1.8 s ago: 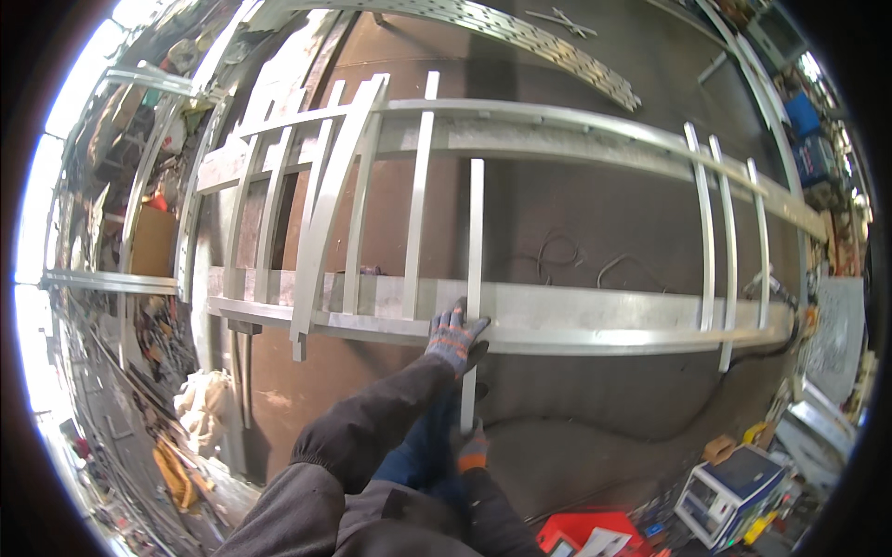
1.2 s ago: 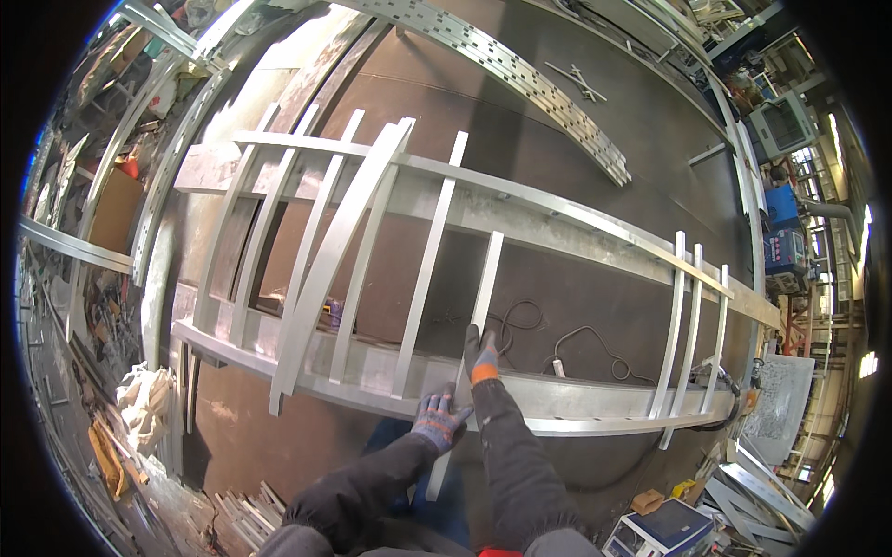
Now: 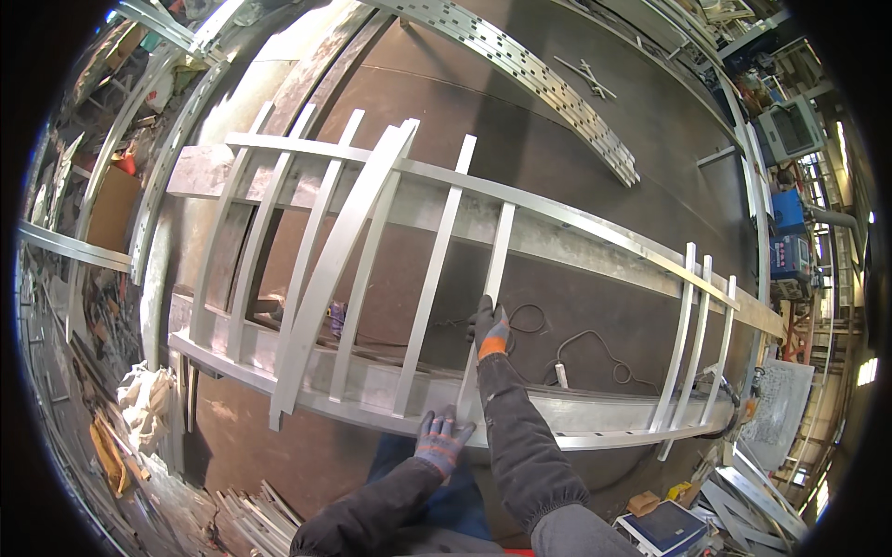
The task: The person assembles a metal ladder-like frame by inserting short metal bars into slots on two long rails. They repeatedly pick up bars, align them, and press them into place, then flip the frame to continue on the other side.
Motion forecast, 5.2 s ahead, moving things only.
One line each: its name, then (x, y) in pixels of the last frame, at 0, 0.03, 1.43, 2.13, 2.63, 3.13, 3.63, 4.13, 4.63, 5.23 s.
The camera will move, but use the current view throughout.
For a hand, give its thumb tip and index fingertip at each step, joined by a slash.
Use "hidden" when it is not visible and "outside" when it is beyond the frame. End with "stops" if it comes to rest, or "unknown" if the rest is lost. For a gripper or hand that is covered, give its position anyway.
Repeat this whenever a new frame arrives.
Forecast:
short square metal bar: (486, 315) (487, 314) (489, 310) (487, 320) (487, 313) (487, 298) (494, 293) (494, 293) (494, 293) hidden
short square metal bar: (336, 265) (336, 265) (336, 265) (336, 265) (336, 265) (336, 265) (336, 265) (346, 249) (515, 309) (481, 518)
short square metal bar: (329, 258) (329, 258) (329, 258) (329, 258) (329, 258) (329, 258) (329, 258) (337, 242) (484, 298) (474, 324)
left hand: (452, 449)/(472, 425) (453, 448)/(473, 425) (455, 443)/(471, 423) (446, 463)/(467, 422) (441, 460)/(466, 422) (440, 450)/(467, 423) (456, 434)/(471, 419) (322, 340)/(298, 314) (462, 375)/(441, 359) (487, 472)/(480, 468)
right hand: (484, 295)/(481, 309) (485, 295)/(482, 310) (489, 281)/(497, 285) (491, 258)/(497, 270) (487, 260)/(490, 270) (491, 236)/(494, 250) (530, 332)/(529, 332) (477, 440)/(473, 441) (467, 417)/(467, 413) outside

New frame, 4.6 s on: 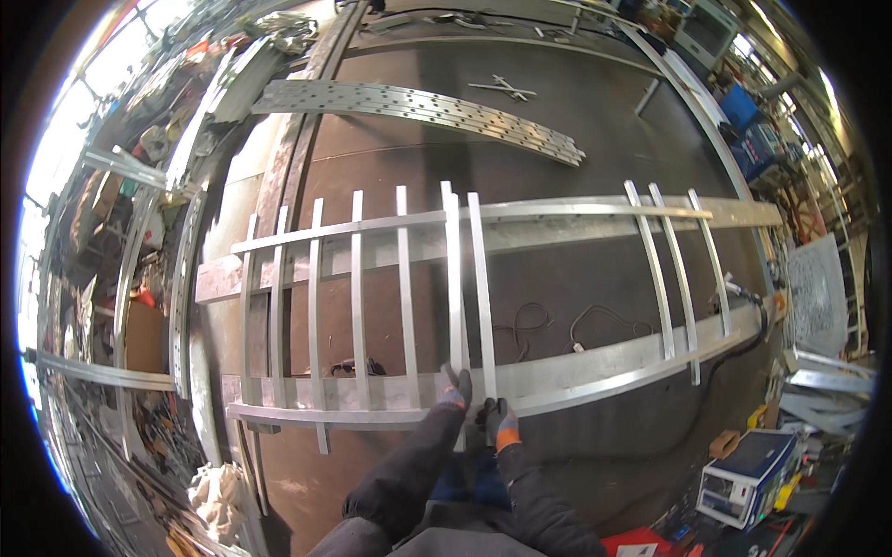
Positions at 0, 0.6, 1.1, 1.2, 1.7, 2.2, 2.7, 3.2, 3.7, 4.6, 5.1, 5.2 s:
short square metal bar: (484, 299) (517, 490) (480, 488) (476, 488) (494, 483) (490, 470) (493, 387) (511, 360) (519, 347) (510, 309) stops
left hand: (465, 369)/(447, 364) (521, 449)/(515, 448) (496, 442)/(487, 441) (494, 443)/(484, 441) (504, 435)/(493, 420) (504, 397)/(506, 372) (515, 402)/(513, 372) (523, 410)/(524, 384) (524, 420)/(530, 396) stops
right hand: (484, 405)/(486, 403) outside outside outside outside (498, 549)/(504, 542) (496, 486)/(506, 474) (532, 420)/(532, 408) (513, 325)/(508, 335) (507, 293)/(504, 309) stops

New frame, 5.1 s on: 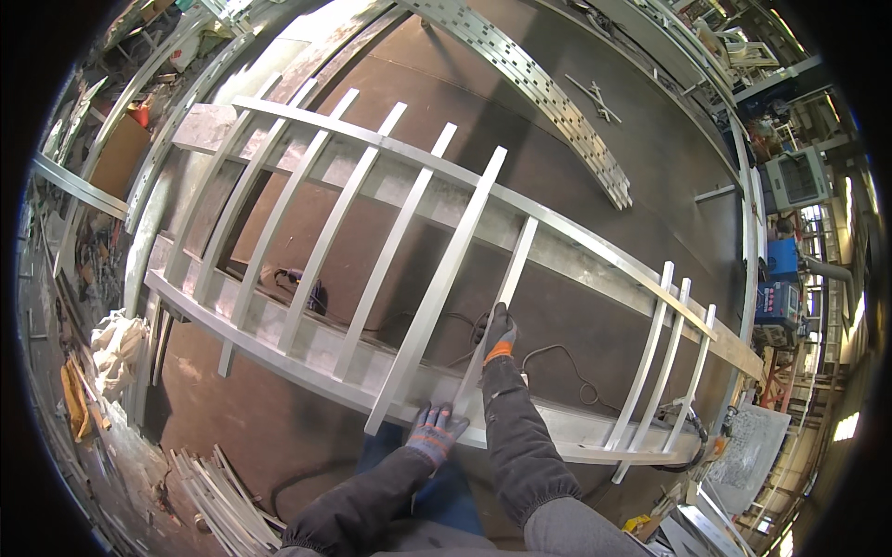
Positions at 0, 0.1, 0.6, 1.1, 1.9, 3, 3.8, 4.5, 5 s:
short square metal bar: (496, 317) (496, 317) (496, 317) (495, 317) (494, 300) stops
short square metal bar: (438, 290) (438, 290) (438, 290) (438, 290) (438, 290) (510, 416) (404, 472) (431, 488) (437, 492)
left hand: (448, 440)/(464, 421) (449, 439)/(464, 420) (448, 437)/(465, 419) (444, 435)/(462, 418) (435, 438)/(460, 416) (468, 471)/(466, 457) (449, 457)/(443, 451) (459, 449)/(453, 441) (467, 448)/(462, 433)
right hand: (504, 302)/(490, 317) (503, 302)/(489, 315) (502, 302)/(489, 313) (500, 298)/(487, 312) (511, 253)/(503, 263) (464, 496)/(482, 488) (343, 515)/(356, 510) (404, 533)/(412, 522) (414, 519)/(423, 509)

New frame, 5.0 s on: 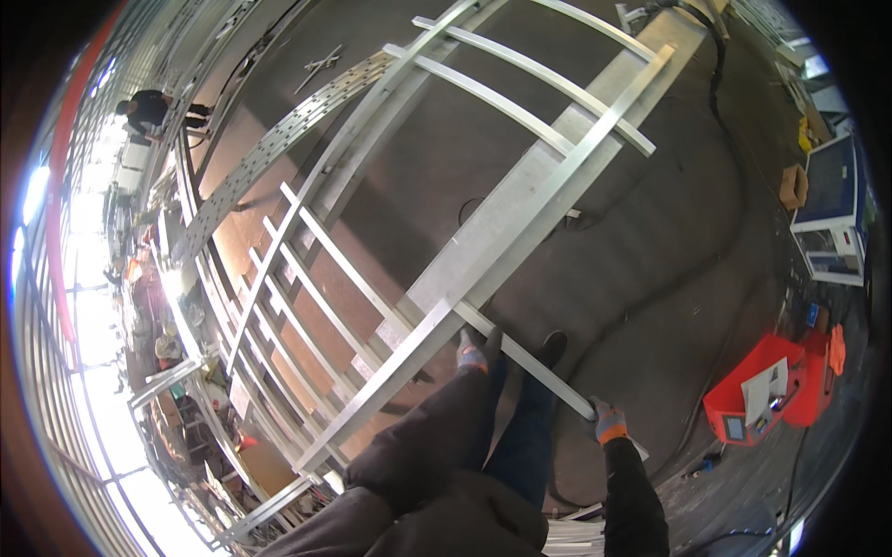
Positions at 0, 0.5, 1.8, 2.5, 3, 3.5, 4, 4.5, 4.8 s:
short square metal bar: (546, 379) (536, 372) (457, 283) (468, 281) (474, 278) (474, 280) (467, 272) (466, 266) (440, 243)
left hand: (495, 327)/(482, 323) (465, 304)/(453, 288) (474, 301)/(460, 280) (485, 307)/(478, 293) (486, 314)/(484, 305) (478, 317)/(478, 288) stops
right hand: (589, 412)/(588, 396) (587, 424)/(586, 411) (520, 357)/(521, 336) (463, 259)/(456, 239) (462, 261)/(458, 250) (447, 263)/(447, 232) (424, 241)/(430, 216) (427, 222)/(431, 206) (399, 204)/(400, 186)

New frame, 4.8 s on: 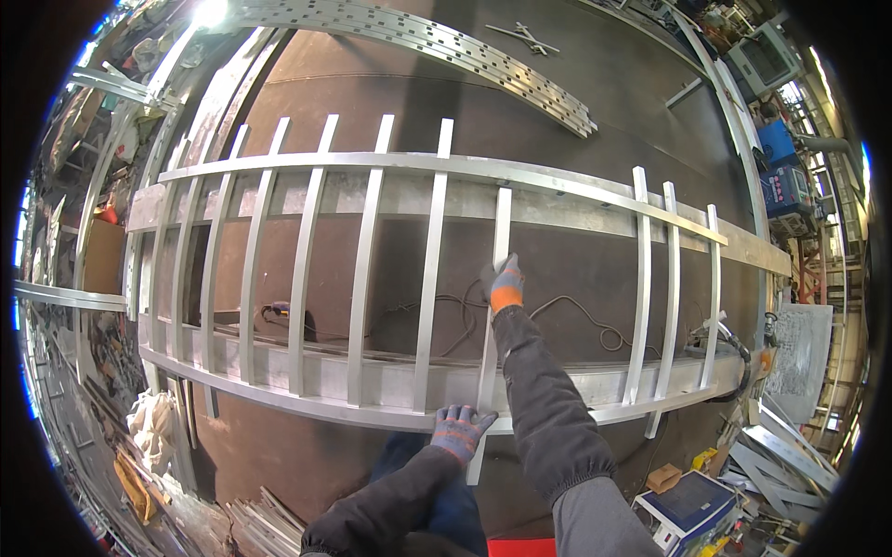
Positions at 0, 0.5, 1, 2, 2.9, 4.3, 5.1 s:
short square metal bar: (491, 337) (493, 328) (493, 324) (495, 302) (494, 283) stops
right hand: (497, 269)/(511, 254) (486, 261)/(508, 251) (487, 260)/(508, 249) (484, 234)/(499, 235) (561, 482)/(551, 479) (274, 523)/(274, 521) (265, 503)/(253, 505)

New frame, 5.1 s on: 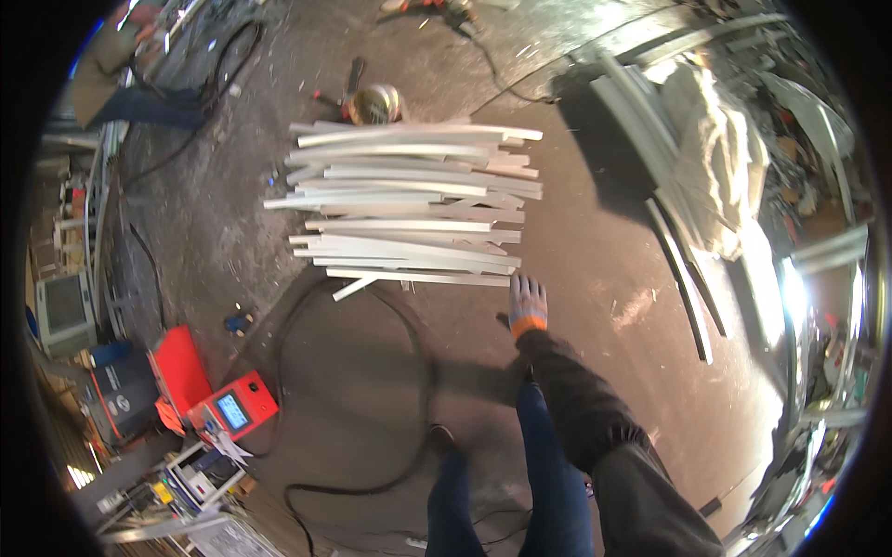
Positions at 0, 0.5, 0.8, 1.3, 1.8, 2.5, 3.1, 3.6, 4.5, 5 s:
short square metal bar: hidden hidden (406, 247) (441, 321) outside outside (285, 556) outside outside outside
pair of short metal bars: hidden hidden (397, 257) (426, 351) outside outside outside outside outside outside
left hand: (428, 468)/(431, 466) (453, 414)/(455, 413) (448, 441)/(450, 440) (415, 511)/(418, 504) outside outside outside outside outside outside
right hand: (503, 315)/(517, 280) (489, 251)/(494, 237) (479, 276)/(484, 255) (507, 431)/(523, 402) outside outside (263, 546)/(261, 543) (265, 543)/(264, 540) outside/(298, 551) (300, 552)/(300, 545)

